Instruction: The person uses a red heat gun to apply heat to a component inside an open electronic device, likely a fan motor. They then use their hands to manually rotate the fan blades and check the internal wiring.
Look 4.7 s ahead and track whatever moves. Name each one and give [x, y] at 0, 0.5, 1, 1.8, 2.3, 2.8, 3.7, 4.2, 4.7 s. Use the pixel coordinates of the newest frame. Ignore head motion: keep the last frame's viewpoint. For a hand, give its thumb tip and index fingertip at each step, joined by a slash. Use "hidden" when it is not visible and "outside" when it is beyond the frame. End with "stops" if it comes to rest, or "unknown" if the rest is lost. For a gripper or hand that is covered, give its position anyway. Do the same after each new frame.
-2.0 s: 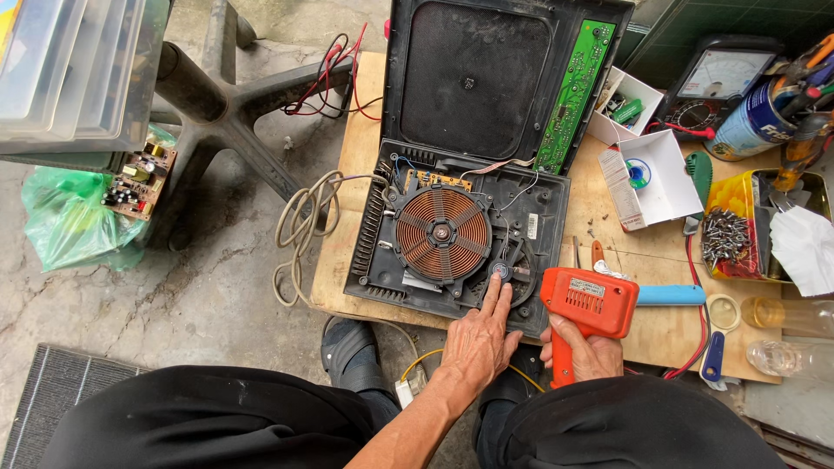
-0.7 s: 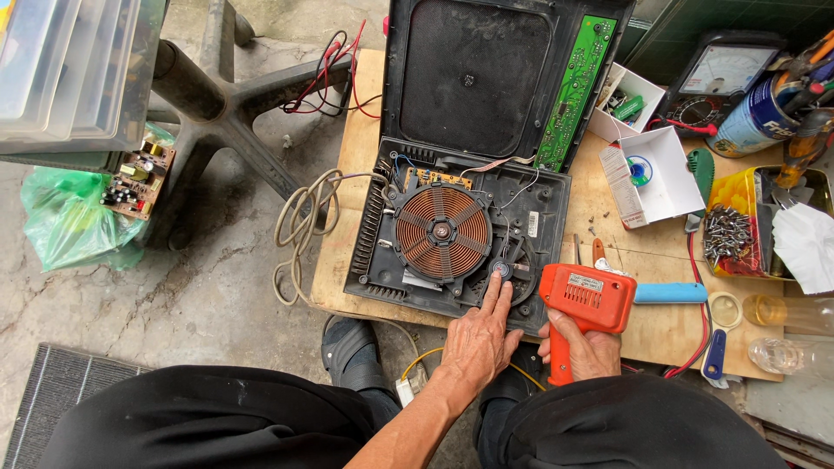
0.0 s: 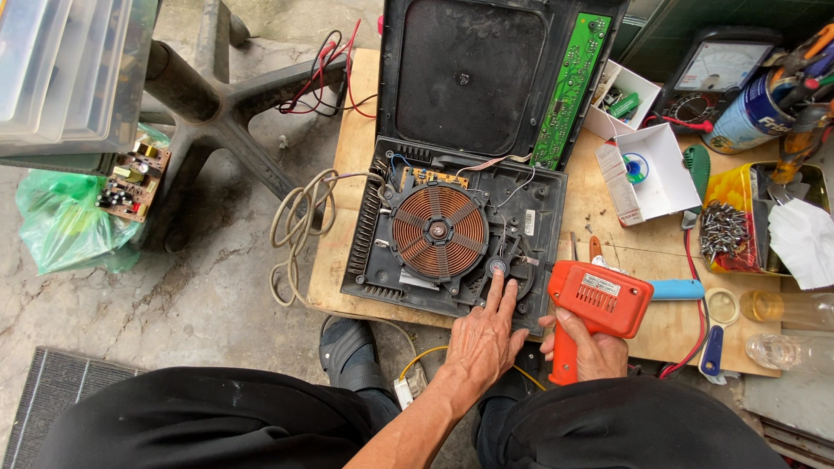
red soldering gun: [597, 300] [611, 307] [610, 308] [581, 299] [577, 298] [578, 297] [603, 303] [606, 305] [592, 302]
right hand: [562, 315]/[549, 321] [576, 321]/[563, 324] [575, 322]/[556, 333] [551, 317]/[541, 337] [546, 316]/[536, 337] [547, 316]/[536, 330] [569, 317]/[555, 327] [572, 320]/[556, 329] [560, 320]/[548, 335]

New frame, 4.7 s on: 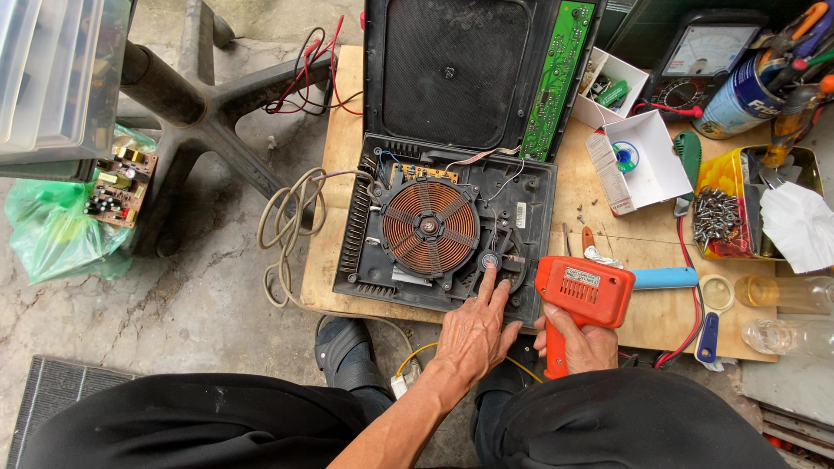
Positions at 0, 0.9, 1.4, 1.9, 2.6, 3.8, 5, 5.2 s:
left hand: [518, 333]/[507, 288] [514, 337]/[500, 298] [515, 336]/[500, 297] [522, 323]/[502, 300] [515, 336]/[497, 313] stops

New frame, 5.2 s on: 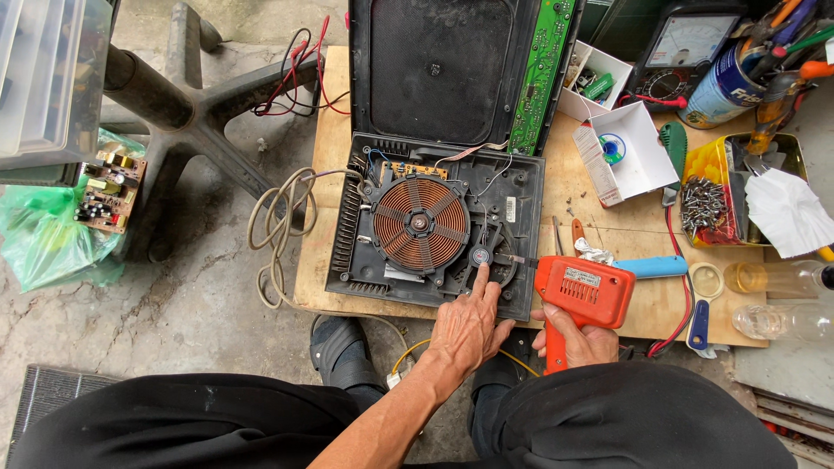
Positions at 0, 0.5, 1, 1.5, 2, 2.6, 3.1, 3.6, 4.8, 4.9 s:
red soldering gun: [582, 292] [584, 291] [587, 293] [592, 294] [583, 293] [582, 291] [576, 291] [569, 288] stops
left hand: [511, 331]/[493, 306] [507, 326]/[486, 304] [505, 313]/[484, 290] [516, 324]/[497, 297] [505, 324]/[482, 307] [509, 316]/[486, 293] [503, 316]/[482, 298] stops

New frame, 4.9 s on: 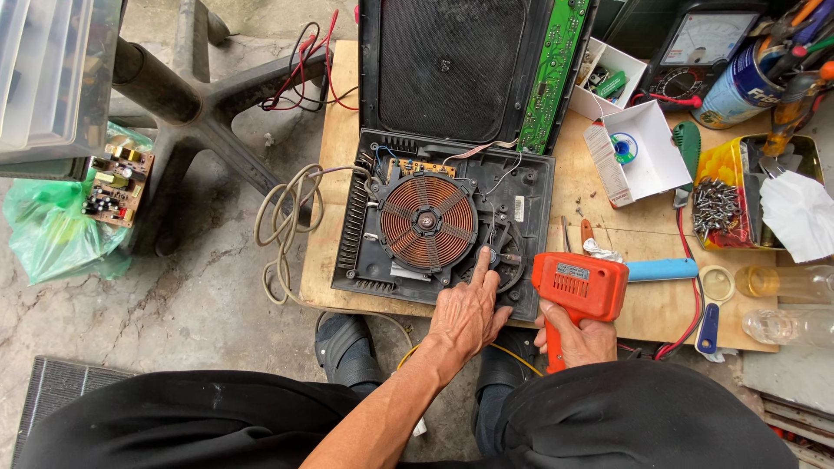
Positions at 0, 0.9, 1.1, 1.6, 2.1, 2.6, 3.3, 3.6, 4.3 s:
red soldering gun: [577, 288] [584, 294] [596, 294] [599, 296] [592, 293] [567, 283] [565, 283] [563, 283] [578, 294]
left hand: [508, 317]/[490, 296] [508, 318]/[490, 297] [512, 318]/[494, 294] [522, 321]/[502, 293] [515, 322]/[492, 301] [509, 343]/[487, 322] stops
right hand: [547, 307]/[539, 324] [553, 315]/[543, 329] [563, 312]/[548, 325] [565, 313]/[550, 325] [560, 312]/[544, 321] [535, 304]/[531, 318] [535, 305]/[528, 321] [534, 305]/[528, 319] [548, 315]/[540, 332]

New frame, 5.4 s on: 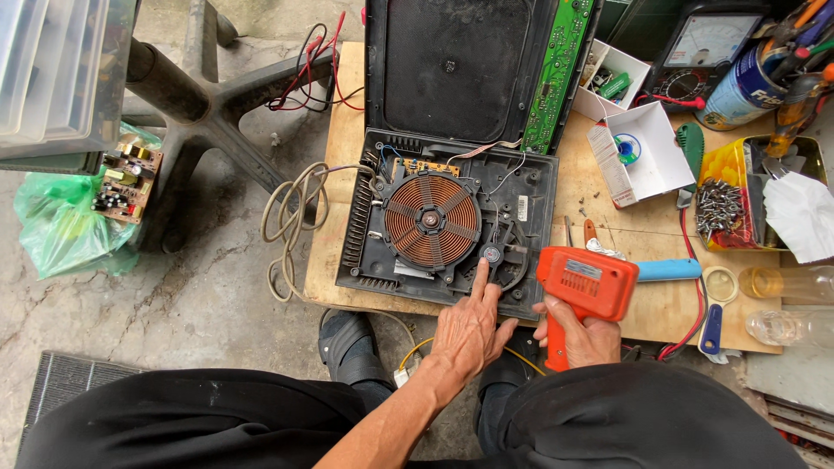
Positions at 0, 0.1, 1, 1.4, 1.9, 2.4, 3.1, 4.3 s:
red soldering gun: [584, 284] [602, 290] [702, 348] [759, 363] [695, 312] [694, 317] [695, 316] [687, 313]
left hand: [513, 330]/[493, 310] [516, 322]/[496, 303] [518, 315]/[498, 296] [516, 315]/[497, 297] [514, 316]/[495, 299] [522, 310]/[501, 291] [525, 321]/[504, 302] [522, 310]/[502, 294]
right hand: [552, 303]/[539, 312] [566, 303]/[552, 316] [635, 357]/[648, 347] [699, 384]/[720, 393] [672, 349]/[712, 349] [666, 352]/[702, 358] [668, 352]/[702, 358] [723, 405]/[737, 378]

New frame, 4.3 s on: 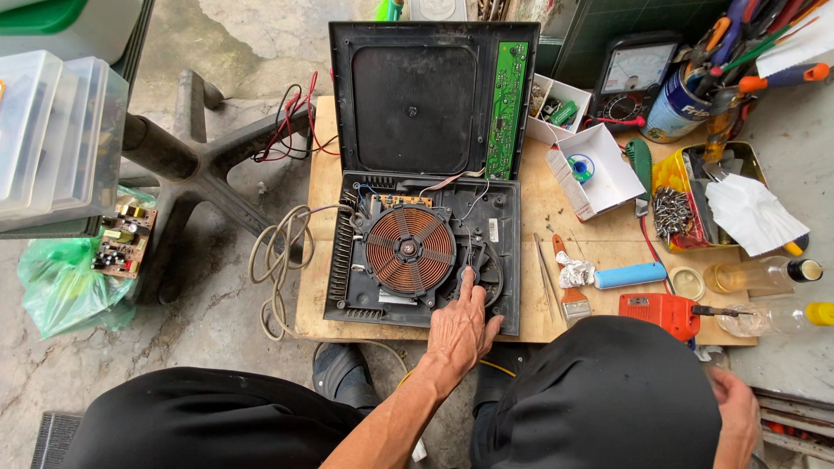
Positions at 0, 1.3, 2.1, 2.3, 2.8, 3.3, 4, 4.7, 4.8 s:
left hand: [500, 326]/[479, 313] [504, 329]/[480, 309] [495, 336]/[474, 313] [490, 334]/[471, 315] [488, 333]/[470, 315] [478, 344]/[460, 327] [475, 352]/[457, 337] [463, 343]/[448, 328] [457, 340]/[442, 324]
right hand: [703, 401]/[715, 374] [627, 333]/[625, 323] [505, 302]/[487, 279] [501, 300]/[480, 277] [498, 303]/[475, 279] stops

